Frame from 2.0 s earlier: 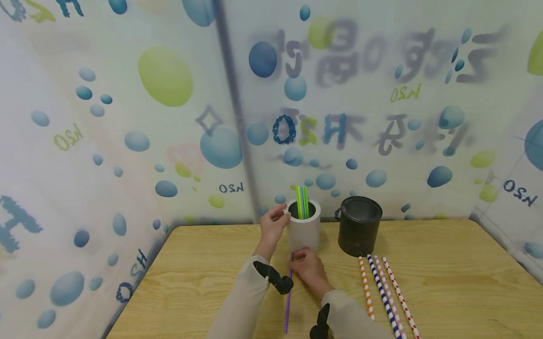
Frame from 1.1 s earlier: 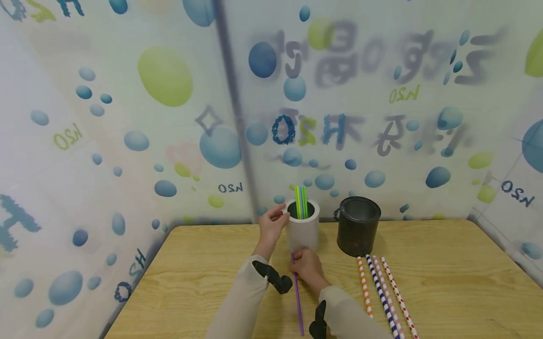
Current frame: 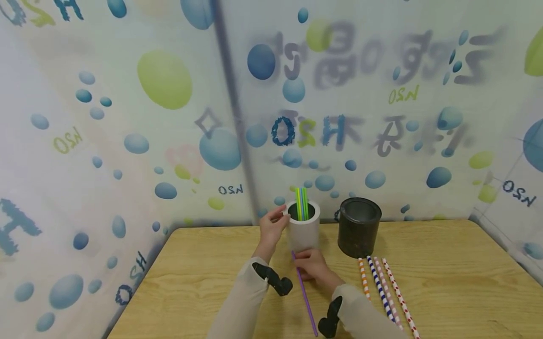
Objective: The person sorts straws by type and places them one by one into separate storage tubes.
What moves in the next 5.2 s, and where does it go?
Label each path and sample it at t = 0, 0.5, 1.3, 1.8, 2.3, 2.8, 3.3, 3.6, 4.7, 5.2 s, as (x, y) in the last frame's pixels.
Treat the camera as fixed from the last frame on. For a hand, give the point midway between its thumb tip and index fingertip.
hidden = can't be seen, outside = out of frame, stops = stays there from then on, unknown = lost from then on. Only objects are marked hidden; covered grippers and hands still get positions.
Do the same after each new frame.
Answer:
purple plastic straw: (305, 294) (307, 287) (316, 246) (316, 197) (313, 181) (313, 192) (311, 200) stops
left hand: (283, 211) (282, 211) (282, 211) (282, 211) (282, 211) (282, 211) (282, 210) (283, 211) (286, 201) (326, 199)
right hand: (290, 261) (294, 251) (303, 212) (306, 169) (308, 154) (308, 180) (306, 194) (306, 199) (324, 200) (361, 207)

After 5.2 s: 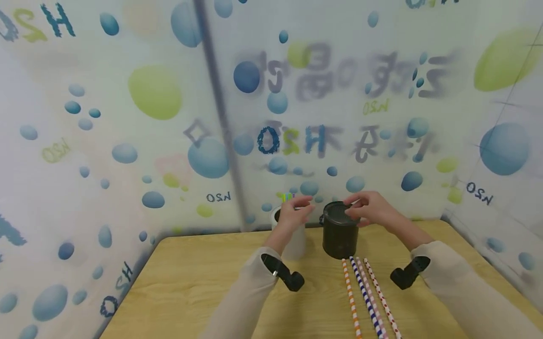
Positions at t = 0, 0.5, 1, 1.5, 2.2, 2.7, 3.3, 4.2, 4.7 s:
white paper straw with red spots: (382, 297) (382, 297) (382, 297) (382, 297) (378, 285) (379, 286) (377, 262) (351, 195) (343, 181)
left hand: (309, 202) (328, 211) stops
right hand: (341, 208) (364, 231) (370, 260) (366, 265) (365, 269) (366, 268) (367, 235) (347, 170) (340, 158)

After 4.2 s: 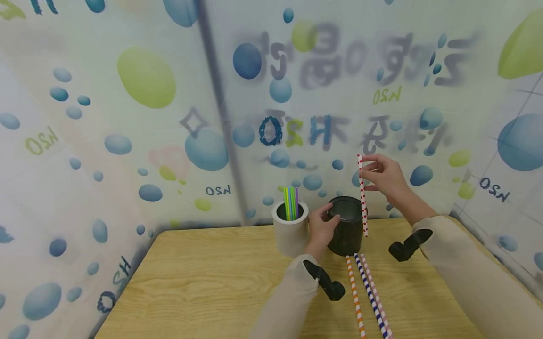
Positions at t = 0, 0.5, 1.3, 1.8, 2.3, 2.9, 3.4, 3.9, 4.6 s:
white paper straw with red spots: (362, 196) (353, 179) (343, 199) (339, 203) stops
right hand: (355, 165) (347, 151) (337, 188) (334, 197) (334, 197) (343, 196) (369, 223) (368, 257) (362, 263)

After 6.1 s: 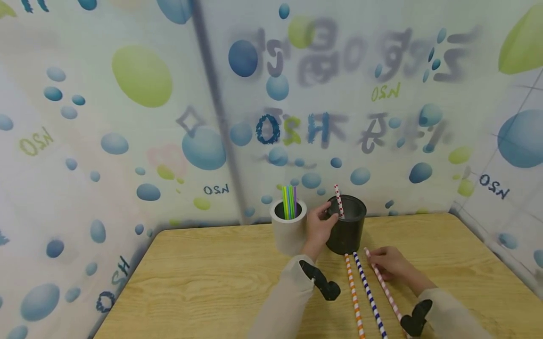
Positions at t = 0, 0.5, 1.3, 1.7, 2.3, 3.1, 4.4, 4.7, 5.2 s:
pink and white striped straw: (386, 291) (384, 233) (357, 179) (351, 189) (346, 199) (343, 201) stops
right hand: (366, 258) (376, 199) (353, 151) (345, 172) (340, 189) (339, 193) (362, 221) (361, 241) (356, 261)

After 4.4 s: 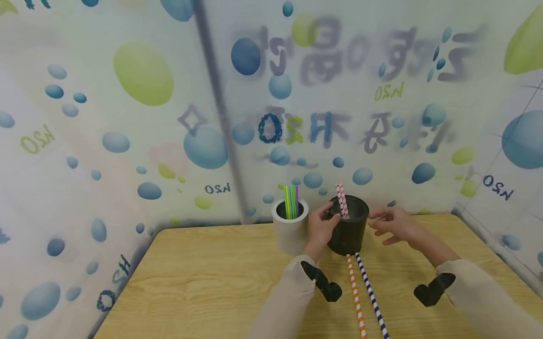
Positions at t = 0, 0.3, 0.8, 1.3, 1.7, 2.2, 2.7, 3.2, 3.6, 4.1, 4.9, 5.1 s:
blue and white striped straw: (372, 296) (372, 296) (372, 296) (373, 296) (375, 296) (379, 297) (381, 294) (384, 269) (384, 241) (373, 208) (359, 175) (359, 179)
right hand: (364, 222) (363, 242) (358, 262) (356, 263) (356, 264) (356, 266) (360, 262) (369, 233) (371, 208) (362, 176) (353, 146) (352, 152)

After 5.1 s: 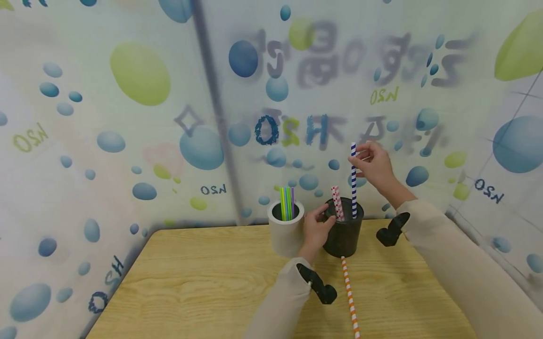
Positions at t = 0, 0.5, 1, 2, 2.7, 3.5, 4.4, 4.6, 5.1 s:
blue and white striped straw: (354, 181) (351, 193) (347, 200) (343, 202) stops
right hand: (348, 154) (344, 179) (342, 190) (340, 195) (355, 207) (349, 244) (340, 264) stops

